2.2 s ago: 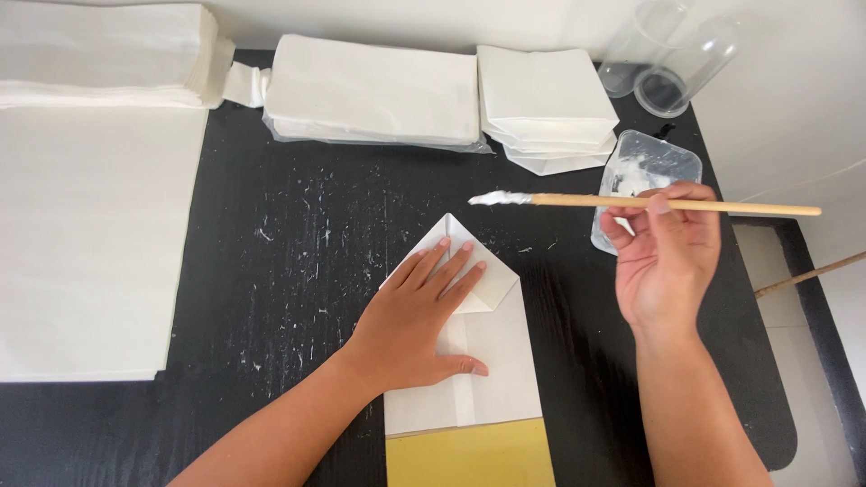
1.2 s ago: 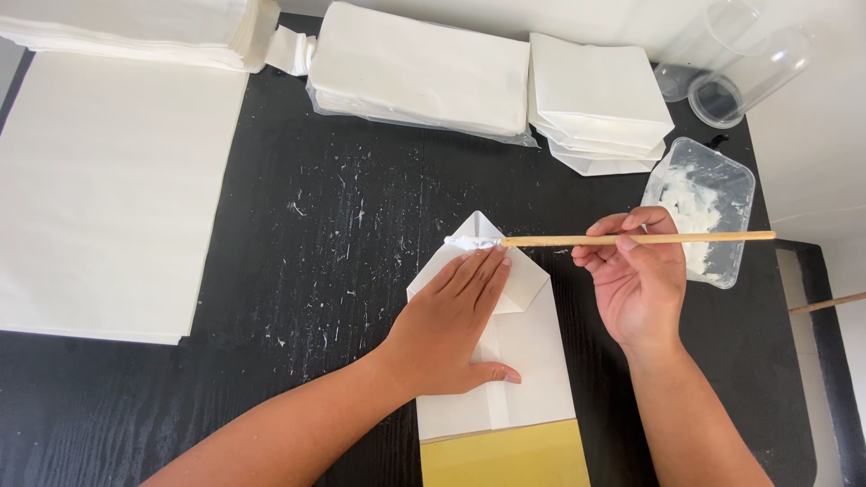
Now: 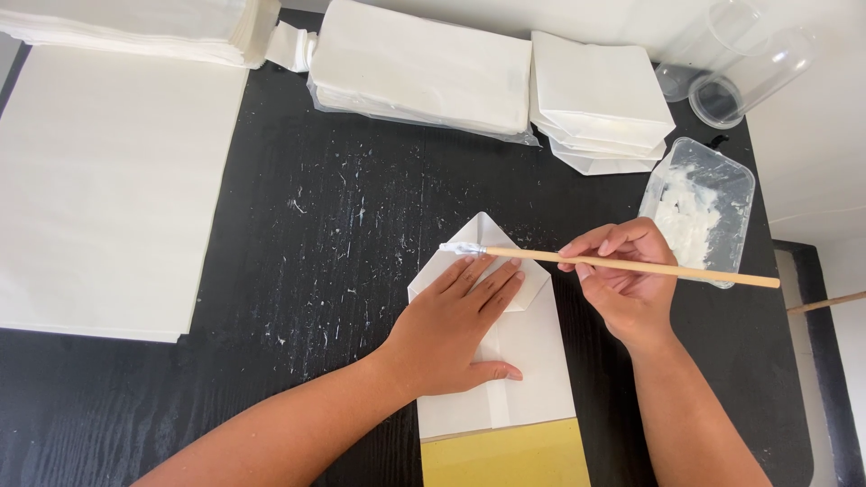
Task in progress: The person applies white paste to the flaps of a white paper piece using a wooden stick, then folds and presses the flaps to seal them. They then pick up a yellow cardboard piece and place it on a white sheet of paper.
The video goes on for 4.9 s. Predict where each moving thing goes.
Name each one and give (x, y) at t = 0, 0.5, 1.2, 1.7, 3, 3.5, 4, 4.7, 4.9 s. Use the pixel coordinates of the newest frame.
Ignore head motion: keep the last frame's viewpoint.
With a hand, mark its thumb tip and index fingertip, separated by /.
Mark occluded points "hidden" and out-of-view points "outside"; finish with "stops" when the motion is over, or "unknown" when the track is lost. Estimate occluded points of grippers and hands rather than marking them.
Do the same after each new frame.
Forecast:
wooden paste brush: (610, 264) (626, 262) (622, 260) (636, 262) (614, 231) (640, 238) (647, 244) stops
left hand: (524, 379)/(521, 279) (524, 379)/(522, 279) (524, 380)/(523, 281) (525, 379)/(521, 281) (522, 378)/(522, 281) (522, 378)/(522, 280) (523, 378)/(522, 279) (527, 346)/(509, 257) (523, 338)/(501, 251)
right hand: (573, 267)/(605, 255) (589, 264)/(619, 251) (579, 260)/(610, 244) (593, 261)/(622, 245) (592, 223)/(618, 213) (609, 228)/(638, 219) (614, 232)/(642, 223) stops

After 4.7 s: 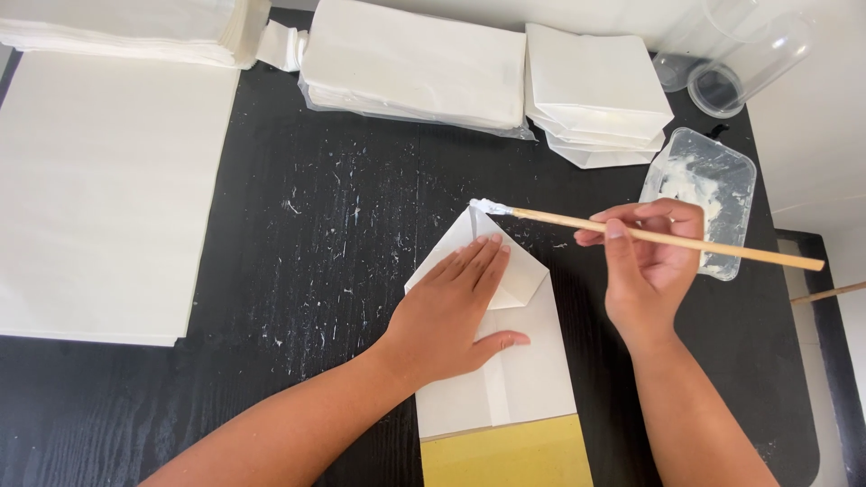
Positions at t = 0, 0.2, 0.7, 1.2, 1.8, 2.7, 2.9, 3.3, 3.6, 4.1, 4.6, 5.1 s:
wooden paste brush: (647, 235) (650, 235) (641, 249) (653, 251) (669, 252) (678, 214) (669, 216) (659, 217) (662, 216) (650, 214) (625, 209) (589, 211)
white paper bag: (487, 329) (487, 329) (487, 329) (487, 329) (487, 329) (486, 328) (487, 330) (486, 329) (487, 329) (485, 330) (483, 332) (478, 344)
left hand: (525, 343)/(506, 253) (521, 334)/(497, 247) (521, 336)/(497, 253) (521, 334)/(498, 254) (518, 338)/(496, 258) (492, 290)/(442, 211) (491, 301)/(446, 213) (492, 305)/(437, 209) (498, 288)/(456, 213) (482, 286)/(469, 208) (481, 292)/(480, 204) (481, 304)/(491, 212)
right hand: (614, 222)/(645, 214) (613, 222)/(644, 213) (595, 239)/(622, 222) (610, 244)/(641, 222) (626, 240)/(645, 222) (674, 197)/(692, 186) (662, 198)/(679, 188) (661, 200)/(672, 188) (664, 198)/(675, 187) (659, 196)/(670, 180) (635, 188)/(644, 176) (600, 184)/(604, 173)

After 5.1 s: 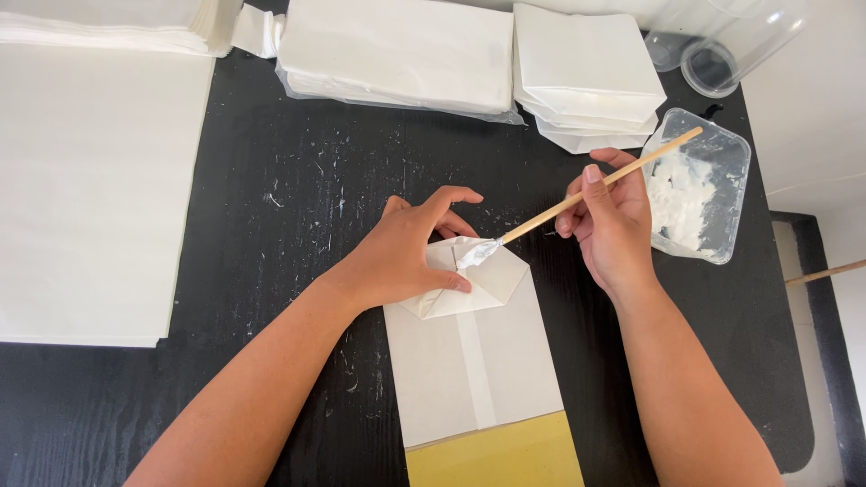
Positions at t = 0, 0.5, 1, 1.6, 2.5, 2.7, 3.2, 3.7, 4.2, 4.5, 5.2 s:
wooden paste brush: (580, 196) (571, 191) (592, 190) (641, 211) (670, 213) (647, 212) (679, 217) (693, 223) outside outside (842, 200)
left hand: (471, 295)/(480, 200) (473, 294)/(481, 200) (474, 293)/(475, 195) (466, 291)/(464, 192) (469, 291)/(469, 190) stops
right hand: (591, 168)/(595, 156) (584, 162)/(584, 157) (612, 164)/(607, 154) (629, 210)/(631, 203) (649, 214)/(650, 218) (625, 212)/(627, 216) (639, 230)/(645, 224) (651, 227)/(653, 227) outside outside outside

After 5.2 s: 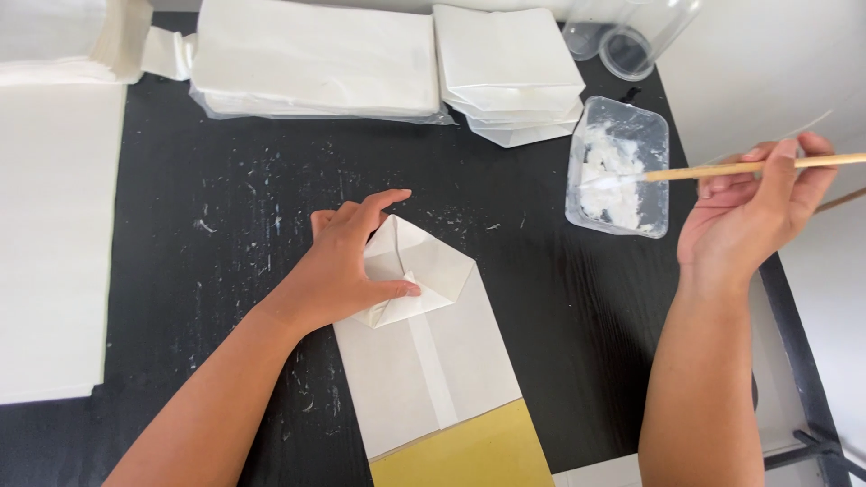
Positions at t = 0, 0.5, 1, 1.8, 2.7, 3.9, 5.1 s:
wooden paste brush: (744, 168) (602, 187) (590, 200) (593, 193) (590, 196) (738, 138) (654, 132)
right hand: (786, 145)/(796, 141) (587, 184)/(604, 164) (556, 196)/(582, 172) (558, 189)/(583, 169) (547, 194)/(573, 177) (728, 133)/(706, 142) (439, 267)/(431, 200)

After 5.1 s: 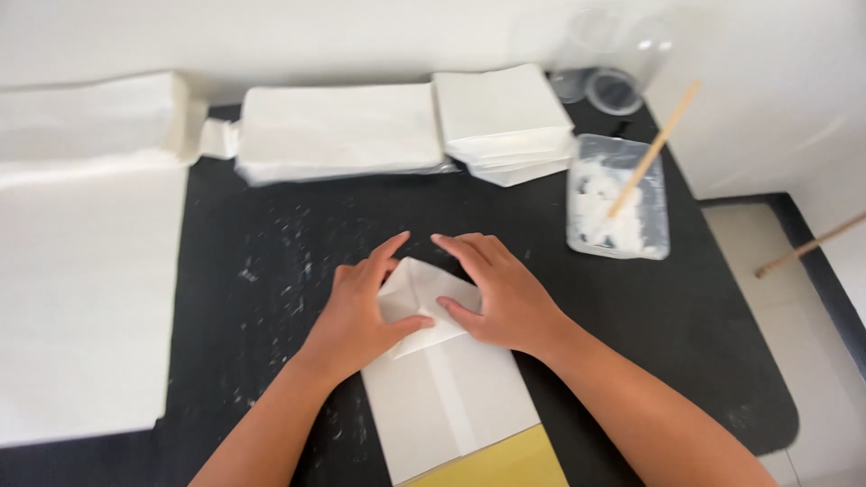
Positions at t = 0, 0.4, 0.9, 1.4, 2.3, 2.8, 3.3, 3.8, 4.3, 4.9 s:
white paper bag: (438, 363) (432, 368) (431, 368) (433, 368) (436, 370) (434, 368) (431, 370) (423, 346) stops
yellow cardboard piece: (494, 465) (494, 465) (494, 465) (494, 465) (494, 465) (494, 465) (494, 465) (450, 463) (439, 462) (439, 462)
left hand: (427, 328)/(404, 239) (416, 328)/(398, 244) (412, 351)/(415, 287) (411, 348)/(412, 320) (411, 349)/(409, 322) (409, 348)/(404, 323) (402, 355)/(387, 321) (394, 329)/(396, 291) stops
right hand: (445, 299)/(433, 239) (433, 305)/(419, 249) (438, 349)/(423, 283) (438, 345)/(423, 311) (438, 347)/(430, 307) (437, 346)/(429, 304) (436, 340)/(428, 304) (447, 317)/(439, 282) (439, 319)/(424, 285) (442, 316)/(433, 286)

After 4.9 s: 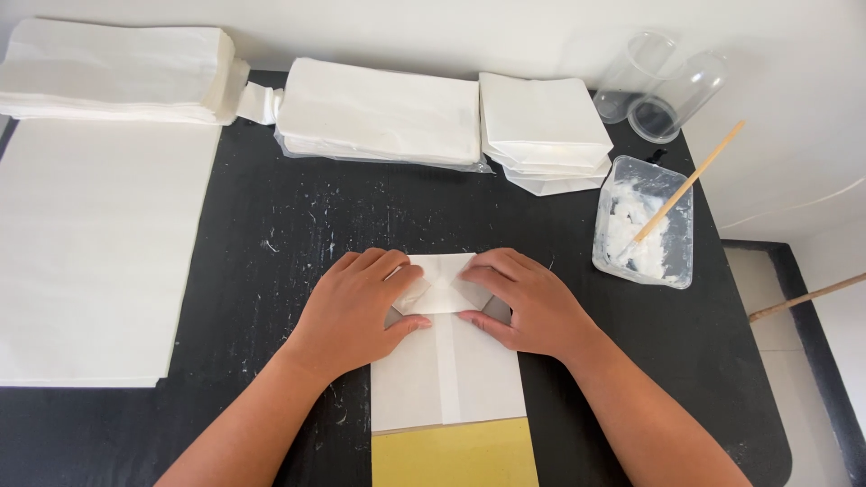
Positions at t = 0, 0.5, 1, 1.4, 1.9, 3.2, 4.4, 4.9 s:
white paper bag: (445, 338) (445, 337) (444, 338) (444, 338) (444, 336) (445, 336) (587, 217) (527, 212)
yellow cardboard piece: (452, 457) (452, 457) (452, 457) (452, 457) (452, 457) (452, 457) (381, 237) (315, 221)
left hand: (421, 317)/(421, 281) (422, 314)/(426, 290) (422, 315)/(427, 293) (423, 316)/(424, 290) (422, 315)/(433, 286) (408, 316)/(405, 256) (300, 229)/(299, 245) (291, 238)/(295, 196)
right hand: (466, 314)/(461, 283) (464, 315)/(462, 278) (488, 280)/(488, 237) (477, 298)/(477, 250) (459, 321)/(448, 275) (466, 324)/(460, 265) (690, 229)/(714, 226) (629, 219)/(611, 229)

